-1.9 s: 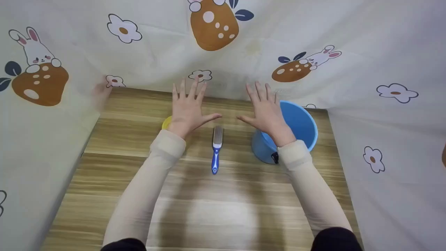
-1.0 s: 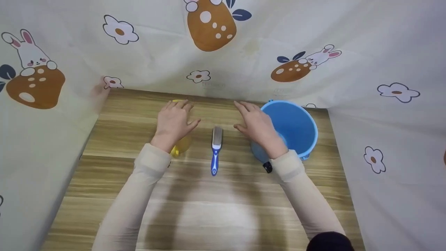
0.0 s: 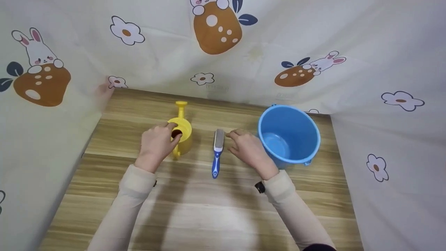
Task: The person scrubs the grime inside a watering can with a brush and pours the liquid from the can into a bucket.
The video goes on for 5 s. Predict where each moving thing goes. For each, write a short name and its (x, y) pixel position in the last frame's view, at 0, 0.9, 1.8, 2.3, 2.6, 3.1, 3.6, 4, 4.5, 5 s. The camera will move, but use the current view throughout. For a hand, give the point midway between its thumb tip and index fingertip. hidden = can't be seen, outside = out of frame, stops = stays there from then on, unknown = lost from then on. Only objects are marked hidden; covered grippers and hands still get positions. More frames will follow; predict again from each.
blue and white scrub brush: (217, 152) (217, 152) (217, 152) (217, 152) (217, 152) (217, 152) (219, 151) (218, 149) (217, 148) (219, 142)
left hand: (175, 132) (164, 148) (176, 155) (177, 154) stops
right hand: (225, 144) (219, 154) (217, 161) (215, 162) (215, 165) (212, 169) (215, 171) (217, 167) (219, 163) (227, 155)

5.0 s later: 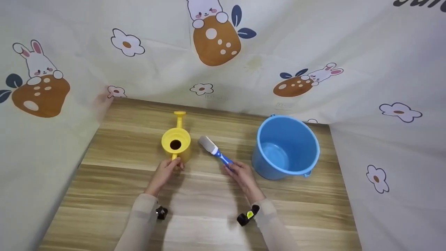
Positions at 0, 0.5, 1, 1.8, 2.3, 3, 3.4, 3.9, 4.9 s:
yellow watering can: (176, 144) (177, 144) (178, 143) (182, 142) stops
blue and white scrub brush: (218, 153) (222, 149) (221, 143) (211, 144) (207, 143) (195, 134) stops
right hand: (226, 165) (231, 160) (234, 155) (228, 153) (222, 142) (199, 127) (191, 127) (193, 126) (194, 125)

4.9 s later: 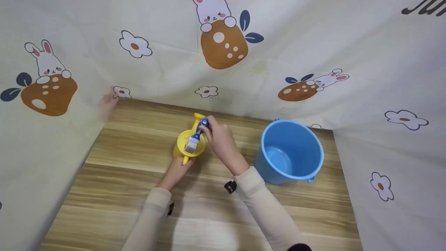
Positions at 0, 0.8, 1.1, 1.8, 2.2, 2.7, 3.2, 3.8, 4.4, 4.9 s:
right hand: (199, 127) (197, 128) (196, 128) (194, 130) (195, 130) (195, 131) (195, 131) (194, 132) (189, 144) (190, 147)

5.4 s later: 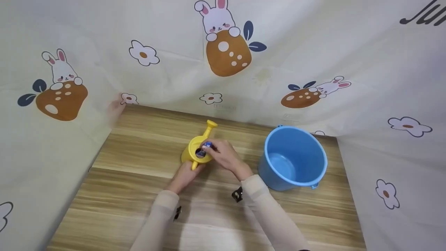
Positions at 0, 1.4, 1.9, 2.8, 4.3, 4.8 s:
right hand: (199, 149) (203, 148) (204, 151) stops

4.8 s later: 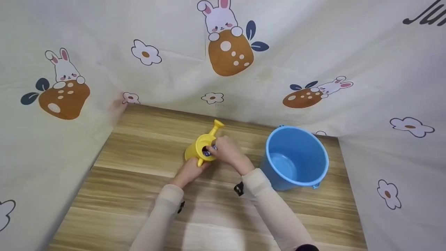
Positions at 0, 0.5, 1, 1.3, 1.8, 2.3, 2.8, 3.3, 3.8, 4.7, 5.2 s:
blue and white scrub brush: (209, 151) (212, 149) (216, 149) (216, 149) (211, 150) (211, 151) (214, 150) (215, 150) (212, 152) (216, 151) (218, 152)
right hand: (209, 151) (212, 148) (217, 148) (216, 148) (213, 151) (214, 153) (218, 152) (217, 151) (214, 153) (217, 153) (220, 152)

